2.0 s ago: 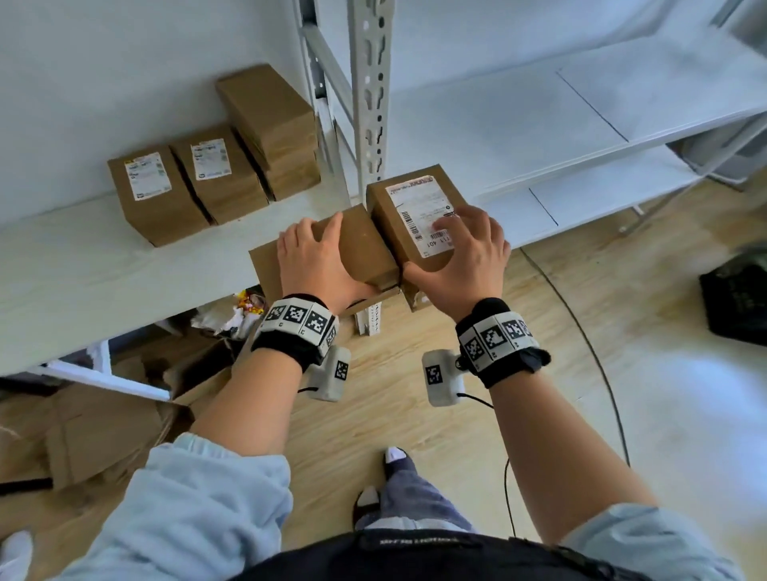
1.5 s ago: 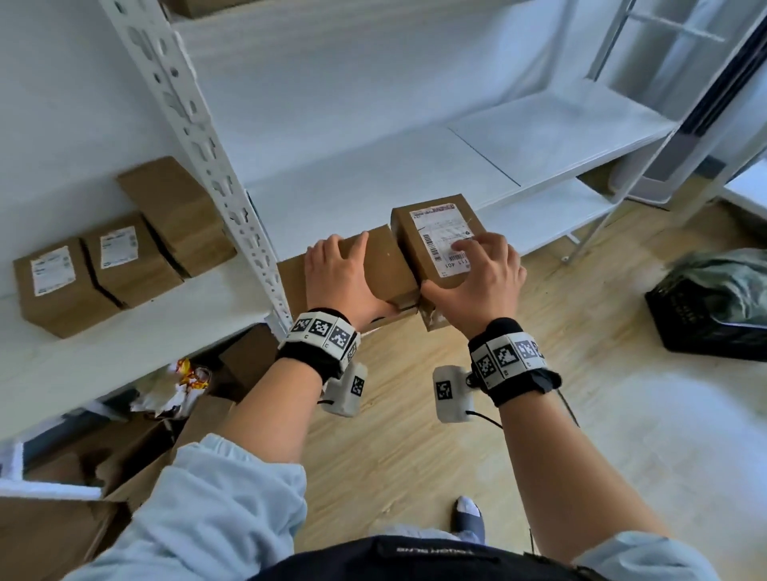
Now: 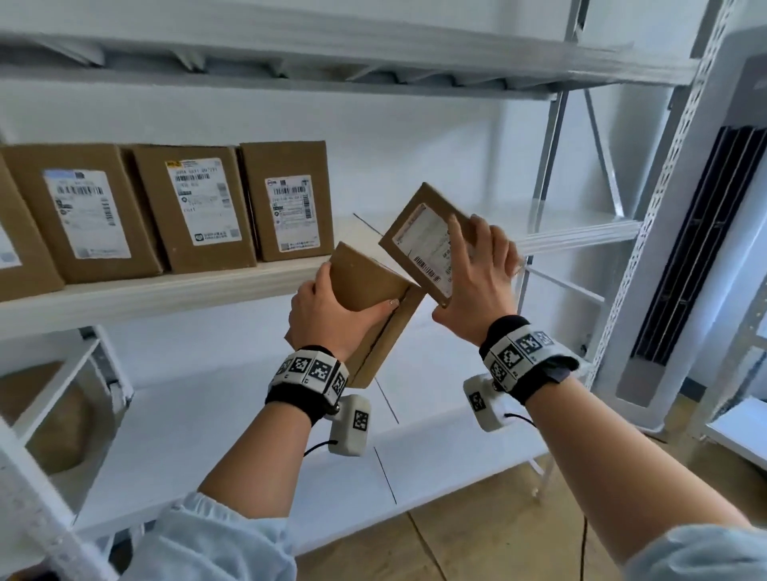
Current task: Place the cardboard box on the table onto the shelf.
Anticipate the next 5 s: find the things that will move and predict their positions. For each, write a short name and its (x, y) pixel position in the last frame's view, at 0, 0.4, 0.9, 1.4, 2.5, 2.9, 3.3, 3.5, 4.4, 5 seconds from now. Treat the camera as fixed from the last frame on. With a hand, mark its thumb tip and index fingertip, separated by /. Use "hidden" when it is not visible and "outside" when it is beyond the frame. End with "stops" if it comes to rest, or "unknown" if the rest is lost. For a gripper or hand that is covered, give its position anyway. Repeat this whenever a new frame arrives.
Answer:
small cardboard box with torn side: (360, 311) (377, 277) (346, 231) (331, 241) (468, 203) (502, 179) (473, 184) (455, 194) (450, 200) hidden
small cardboard box with red-marked label: (434, 243) (403, 190) (400, 183) (366, 207) (349, 209) stops
left hand: (395, 299)/(327, 262) (395, 243)/(312, 228) (358, 193)/(279, 185) (336, 206)/(258, 205) (433, 172)/(435, 187) (468, 146)/(454, 152) (441, 197)/(426, 148) (437, 202)/(422, 159) (381, 320)/(361, 295) (103, 498)/(57, 469)
right hand: (438, 312)/(457, 223) (432, 235)/(390, 168) (439, 192)/(370, 168) (395, 191)/(347, 209) (488, 179)/(471, 157) (502, 163)/(536, 129) (459, 183)/(498, 149) (444, 200)/(475, 167) (412, 287)/(416, 264) (139, 457)/(159, 409)

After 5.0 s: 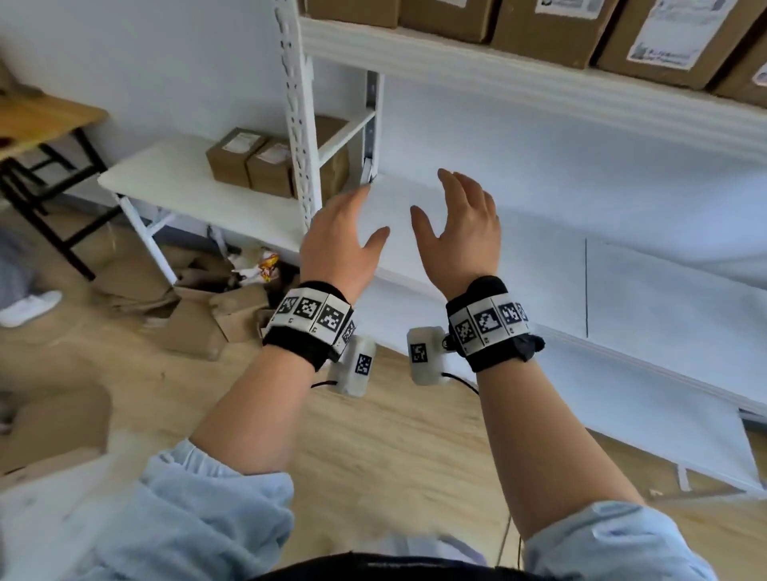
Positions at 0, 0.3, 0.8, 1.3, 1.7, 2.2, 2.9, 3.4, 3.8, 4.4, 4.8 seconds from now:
cardboard box with yellow-marked label: (236, 156) (236, 156) (236, 156) (236, 156) (236, 156) (246, 153) (235, 152) (206, 155) (184, 175) (214, 215) (299, 270)
cardboard box with yellow-marked label: (274, 167) (274, 167) (274, 167) (274, 167) (274, 167) (279, 154) (271, 154) (251, 157) (237, 181) (257, 223) (348, 308)
left hand: (384, 224)/(364, 184) (299, 221)/(277, 186) (244, 145)/(222, 119) (218, 139)/(200, 118) (226, 131)/(214, 115) (257, 147)/(240, 132) (251, 149)/(230, 130) (224, 153)/(195, 128) (206, 176)/(171, 142) (231, 220)/(208, 182) (316, 285)/(303, 230)
right hand: (419, 208)/(442, 178) (322, 198)/(339, 175) (251, 128)/(259, 114) (234, 125)/(242, 110) (245, 124)/(261, 115) (259, 149)/(290, 143) (247, 147)/(289, 143) (222, 152)/(269, 145) (204, 176)/(258, 166) (220, 214)/(282, 208) (312, 288)/(380, 293)

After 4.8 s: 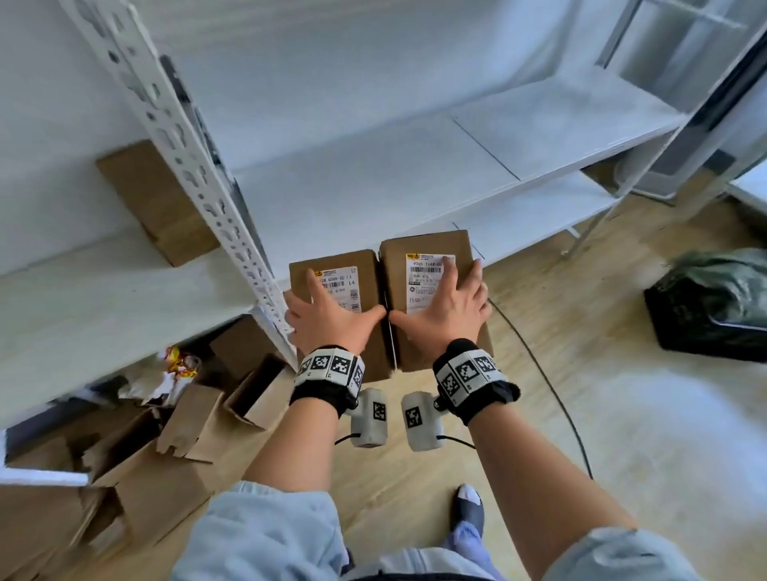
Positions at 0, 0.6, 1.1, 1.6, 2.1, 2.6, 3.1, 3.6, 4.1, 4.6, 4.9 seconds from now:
cardboard box with yellow-marked label: (340, 311) (577, 158) outside outside outside outside outside outside hidden hidden hidden
cardboard box with yellow-marked label: (434, 296) (693, 154) outside outside outside outside outside outside hidden hidden hidden
left hand: (382, 306)/(305, 272) (635, 160)/(551, 104) outside outside outside outside outside outside (543, 66)/(484, 31) (313, 159)/(239, 150) (200, 251)/(113, 259)
right hand: (386, 310)/(446, 260) (638, 161)/(727, 114) outside outside outside outside outside outside (566, 51)/outside (328, 142)/(318, 84) (231, 226)/(209, 170)

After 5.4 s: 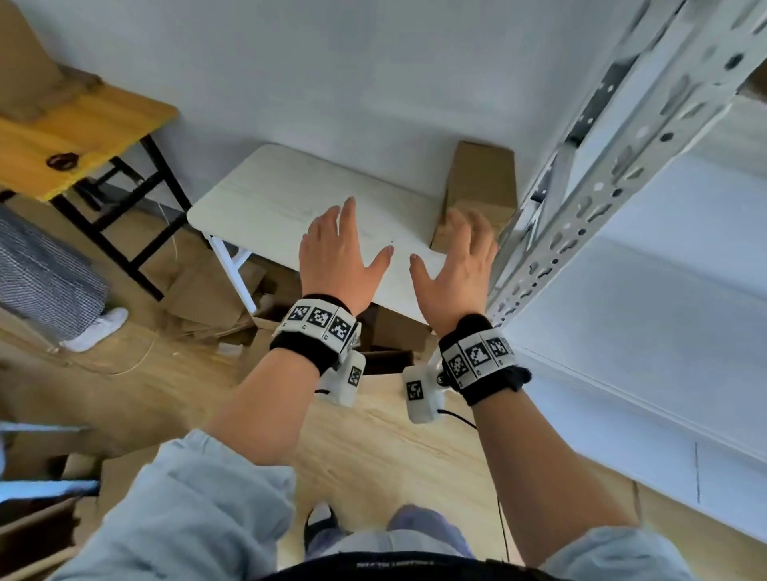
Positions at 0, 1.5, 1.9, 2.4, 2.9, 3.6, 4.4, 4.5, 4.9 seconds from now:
taped cardboard box with yellow-marked label: (482, 186) (458, 171) (391, 178) (413, 176) (415, 182) (404, 186) (367, 300) (391, 324) (618, 501)
cardboard box with yellow-marked label: (446, 234) (446, 234) (446, 234) (471, 218) (472, 228) (465, 223) (455, 357) (479, 388) outside
left hand: (388, 245)/(347, 201) (437, 206)/(430, 155) (384, 198)/(393, 144) (399, 183)/(389, 134) (413, 184)/(405, 140) (403, 188)/(397, 144) (339, 312)/(352, 247) (361, 337)/(380, 268) (602, 544)/(652, 451)
right hand: (414, 257)/(448, 218) (444, 161)/(481, 171) (397, 127)/(423, 164) (443, 181)/(480, 195) (447, 201)/(490, 196) (433, 190)/(483, 183) (383, 317)/(466, 322) (407, 346)/(498, 360) outside

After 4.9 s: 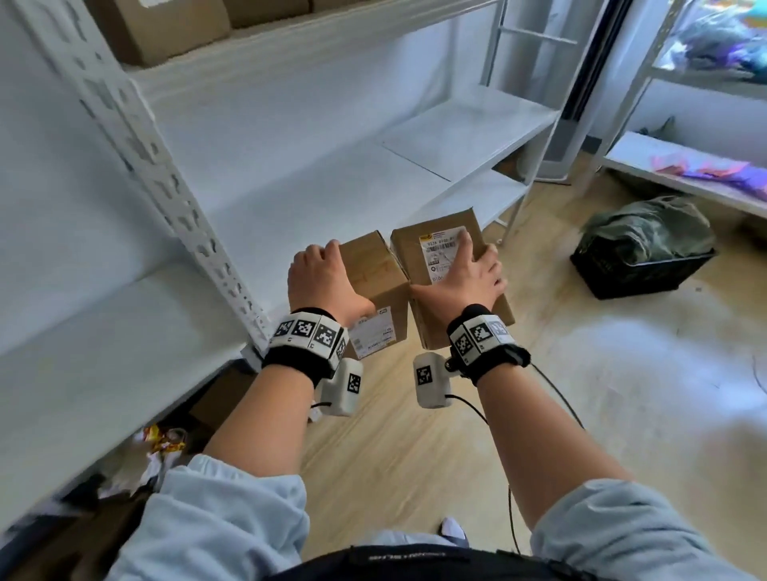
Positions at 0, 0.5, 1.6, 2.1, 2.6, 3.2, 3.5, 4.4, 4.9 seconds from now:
taped cardboard box with yellow-marked label: (369, 291) (510, 217) (585, 73) (633, 18) outside outside outside outside outside
cardboard box with yellow-marked label: (451, 276) (588, 214) (641, 70) (669, 19) outside outside outside stops
left hand: (370, 310)/(334, 254) (515, 230)/(481, 179) (589, 82)/(562, 50) (643, 26)/outside outside outside outside outside outside
right hand: (407, 286)/(464, 233) (548, 215)/(613, 178) (610, 76)/(657, 41) (644, 27)/outside outside outside outside outside outside

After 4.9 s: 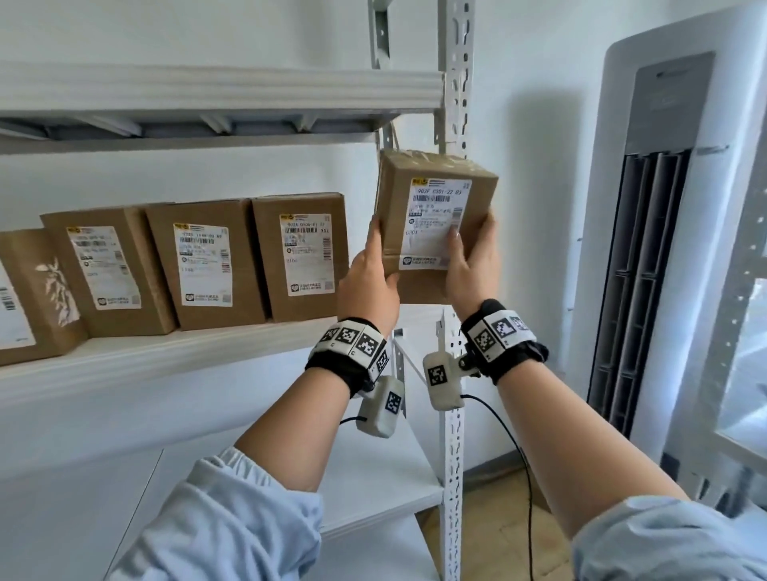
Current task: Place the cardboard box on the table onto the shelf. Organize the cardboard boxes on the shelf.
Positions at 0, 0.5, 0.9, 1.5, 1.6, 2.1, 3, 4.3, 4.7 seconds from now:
cardboard box with yellow-marked label: (209, 264) (209, 264) (209, 264) (209, 264) (209, 264) (209, 264) (189, 260) (212, 265) (218, 264)
taped cardboard box with yellow-marked label: (434, 228) (398, 244) (392, 244) (387, 241) (388, 241) (388, 241) (380, 231) stops
left hand: (395, 273)/(371, 217) (377, 278)/(355, 228) (363, 249)/(354, 190) (351, 245)/(327, 198) (351, 245)/(327, 198) (350, 243)/(327, 196) (226, 242)/(204, 186) (227, 215)/(213, 204) (198, 212)/(177, 149)
right hand: (455, 228)/(482, 204) (415, 267)/(447, 230) (395, 253)/(437, 218) (357, 235)/(394, 189) (362, 236)/(396, 188) (362, 241)/(394, 188) (248, 221)/(262, 188) (245, 225)/(265, 200) (221, 214)/(240, 179)

